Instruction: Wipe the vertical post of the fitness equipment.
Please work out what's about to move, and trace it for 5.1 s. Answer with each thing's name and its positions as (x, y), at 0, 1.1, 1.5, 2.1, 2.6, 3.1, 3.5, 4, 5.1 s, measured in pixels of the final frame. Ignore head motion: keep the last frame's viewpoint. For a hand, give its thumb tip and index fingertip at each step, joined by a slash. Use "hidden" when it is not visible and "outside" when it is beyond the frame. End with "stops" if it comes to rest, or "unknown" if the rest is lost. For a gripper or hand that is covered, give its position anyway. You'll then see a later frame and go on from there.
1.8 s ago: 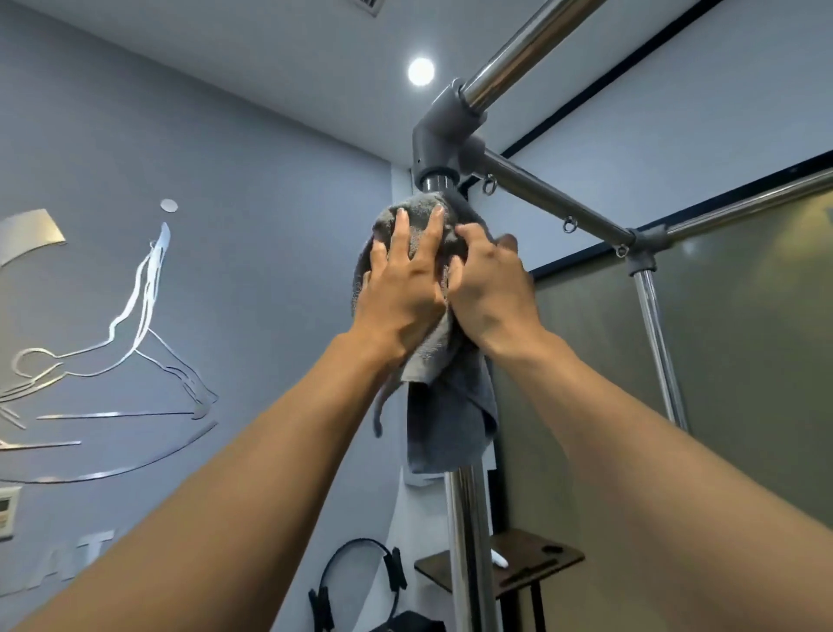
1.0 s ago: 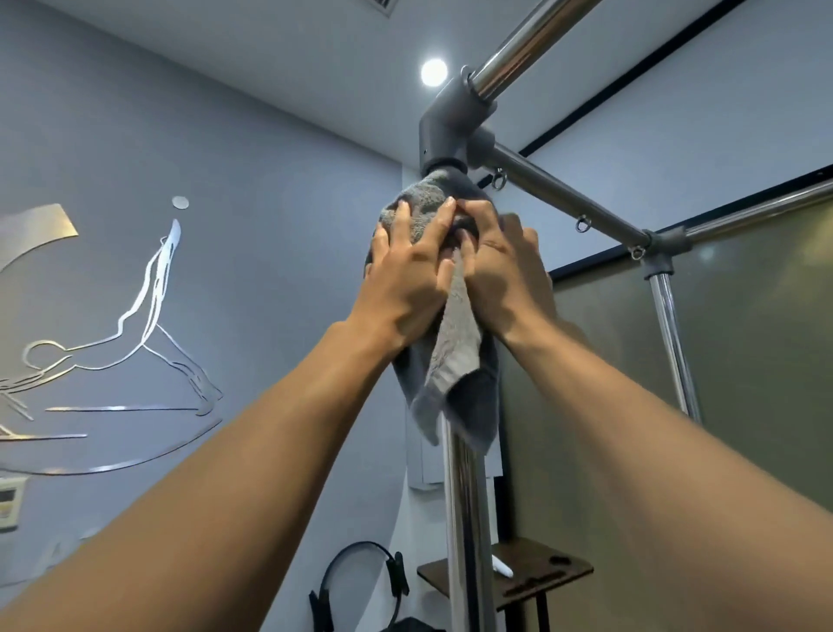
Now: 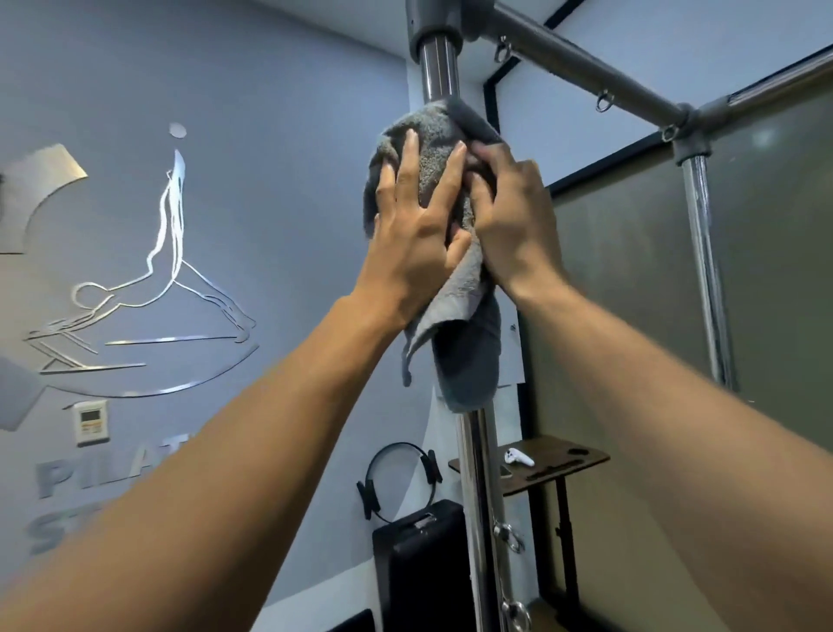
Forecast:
gray towel: (445, 248) (457, 355) (466, 382) (478, 397) (475, 368) (483, 435) (495, 492) (518, 530) (567, 610)
left hand: (467, 223)/(451, 152) (476, 341)/(473, 266) (490, 369)/(472, 308) (474, 382)/(462, 313) (481, 348)/(450, 269) (500, 439)/(479, 353) (536, 516)/(508, 436) (526, 535)/(483, 464) (575, 597)/(527, 504)
right hand: (468, 166)/(462, 141) (484, 287)/(482, 260) (500, 324)/(496, 303) (484, 345)/(472, 301) (492, 307)/(474, 268) (515, 381)/(500, 355) (531, 441)/(520, 418) (545, 527)/(541, 485) (575, 568)/(576, 511)

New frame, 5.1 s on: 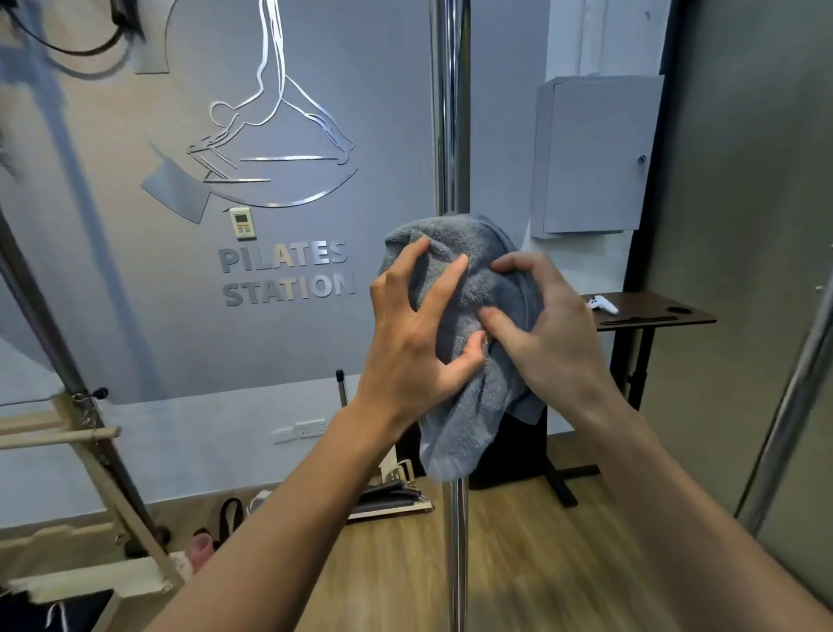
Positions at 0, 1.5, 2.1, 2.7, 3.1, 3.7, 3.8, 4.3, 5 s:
gray towel: (466, 332) (440, 447) (444, 482) (453, 453) (454, 460) (447, 498) (446, 515) (428, 531) (430, 532)
left hand: (477, 328)/(457, 259) (442, 448)/(436, 394) (441, 487)/(450, 435) (452, 486)/(440, 431) (441, 479)/(437, 433) (442, 503)/(440, 466) (440, 508)/(439, 481) (424, 508)/(422, 487) (435, 513)/(430, 487)
right hand: (482, 308)/(495, 268) (464, 449)/(472, 419) (481, 471)/(482, 446) (485, 440)/(481, 413) (480, 452)/(479, 425) (473, 495)/(475, 469) (473, 508)/(473, 485) (445, 526)/(445, 510) (448, 531)/(455, 521)

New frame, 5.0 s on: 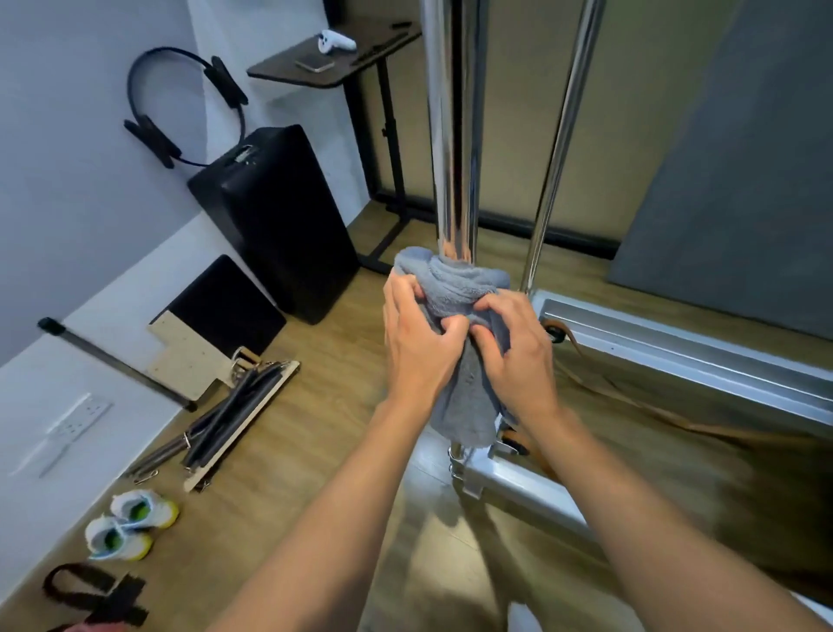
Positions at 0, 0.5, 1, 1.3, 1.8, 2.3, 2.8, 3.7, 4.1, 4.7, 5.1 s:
gray towel: (462, 339) (440, 354) (441, 387) (432, 376) (441, 431) (437, 460) (435, 465) (435, 456) (438, 459) (439, 468) (434, 480)
left hand: (451, 318)/(426, 299) (440, 335)/(429, 311) (438, 372)/(434, 345) (429, 371)/(433, 344) (438, 424)/(449, 401) (437, 452)/(449, 433) (439, 460)/(445, 433) (437, 448)/(451, 431) (438, 453)/(454, 437) (444, 463)/(459, 449) (441, 475)/(450, 456)
right hand: (477, 321)/(479, 306) (463, 350)/(467, 337) (449, 389)/(474, 368) (442, 389)/(463, 379) (448, 439)/(456, 432) (441, 462)/(449, 456) (439, 468)/(445, 461) (432, 460)/(439, 458) (436, 466)/(441, 462) (439, 465)/(445, 471) (440, 480)/(445, 482)

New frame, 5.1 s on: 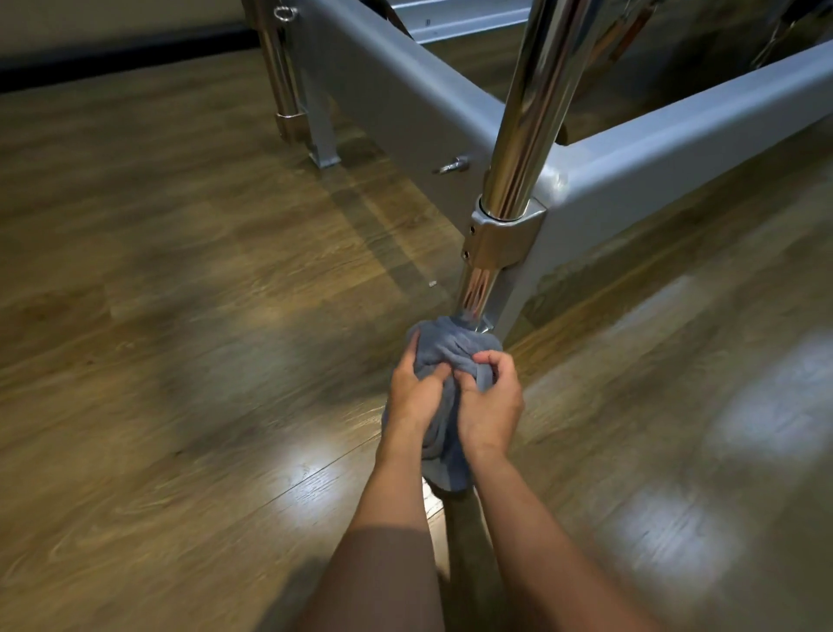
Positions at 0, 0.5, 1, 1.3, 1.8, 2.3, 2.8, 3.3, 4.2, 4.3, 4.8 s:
gray towel: (449, 388) (447, 373) (444, 364) (442, 376) (443, 391) hidden hidden hidden hidden hidden hidden
left hand: (449, 367)/(421, 330) (440, 348)/(431, 307) (438, 343)/(440, 299) (457, 372)/(437, 320) (450, 367)/(423, 324) unknown
right hand: (462, 369)/(476, 358) (458, 362)/(477, 354) (461, 357)/(483, 343) (462, 373)/(470, 358) (457, 369)/(460, 359) unknown

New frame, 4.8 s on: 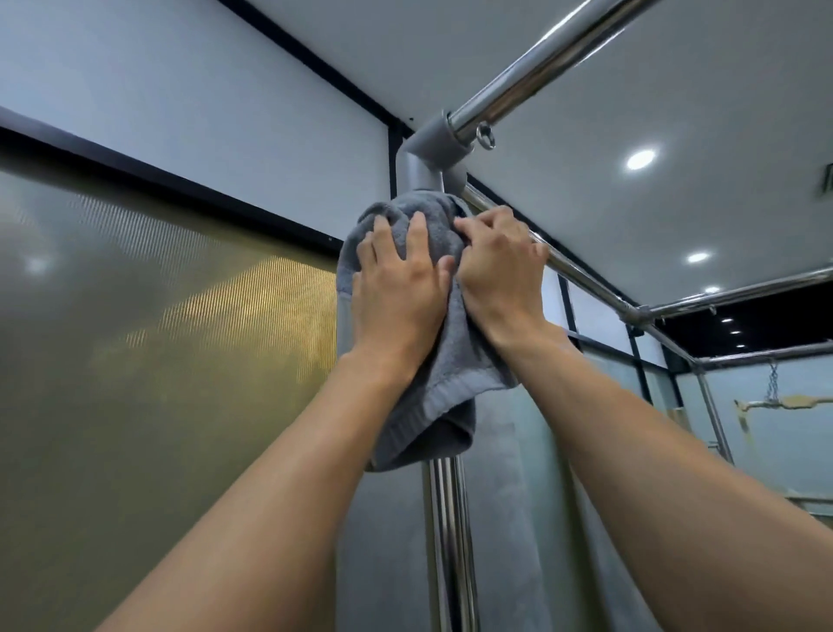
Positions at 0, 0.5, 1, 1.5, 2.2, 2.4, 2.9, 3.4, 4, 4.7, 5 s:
gray towel: (432, 328) (434, 367) (434, 363) (417, 364) (426, 417) (424, 384) (423, 348) (418, 363) (422, 465) (439, 577) outside
left hand: (444, 252)/(409, 207) (442, 286)/(417, 246) (446, 277)/(427, 237) (421, 282)/(400, 235) (445, 362)/(426, 300) (422, 319)/(401, 264) (431, 302)/(426, 232) (422, 320)/(389, 257) (431, 424)/(399, 352) (406, 508)/(386, 453) outside/(395, 570)
right hand: (471, 239)/(457, 218) (473, 282)/(455, 260) (466, 288)/(454, 279) (443, 269)/(455, 247) (459, 329)/(452, 305) (436, 294)/(434, 268) (425, 280)/(446, 234) (405, 278)/(411, 245) (430, 382)/(433, 344) (417, 488)/(420, 448) (412, 625)/(429, 594)

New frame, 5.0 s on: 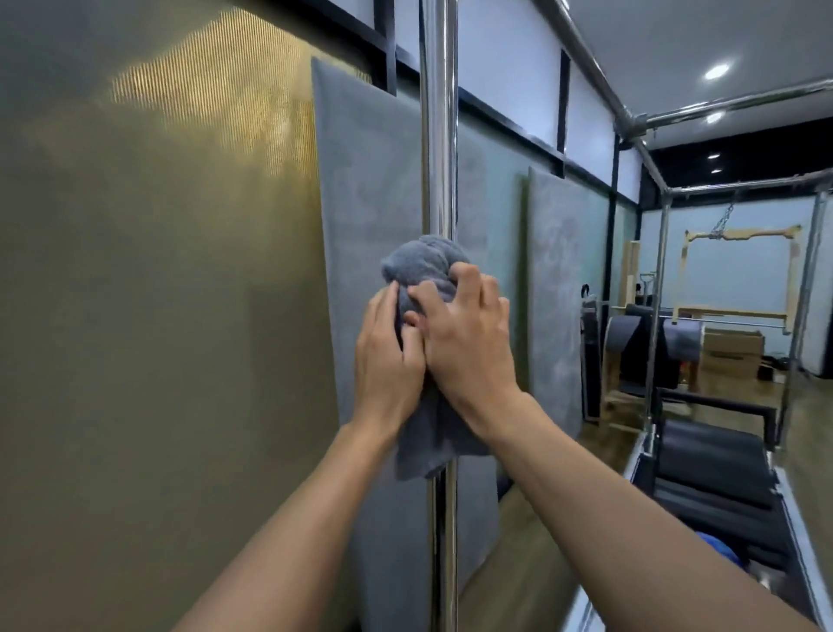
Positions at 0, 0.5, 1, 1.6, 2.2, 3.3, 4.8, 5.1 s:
gray towel: (432, 358) (436, 406) (426, 452) (430, 482) (431, 506) (437, 506) (453, 604) (454, 558)
left hand: (408, 321)/(399, 284) (411, 358)/(399, 327) (430, 410)/(409, 370) (423, 454)/(405, 415) (429, 489)/(409, 447) (438, 453)/(417, 419) (459, 610)/(445, 560) (443, 536)/(412, 488)
right hand: (414, 310)/(425, 295) (427, 344)/(427, 340) (435, 417)/(447, 381) (427, 481)/(436, 424) (453, 501)/(448, 458) (455, 454)/(461, 418) (484, 577)/(476, 535) (476, 524)/(476, 494)

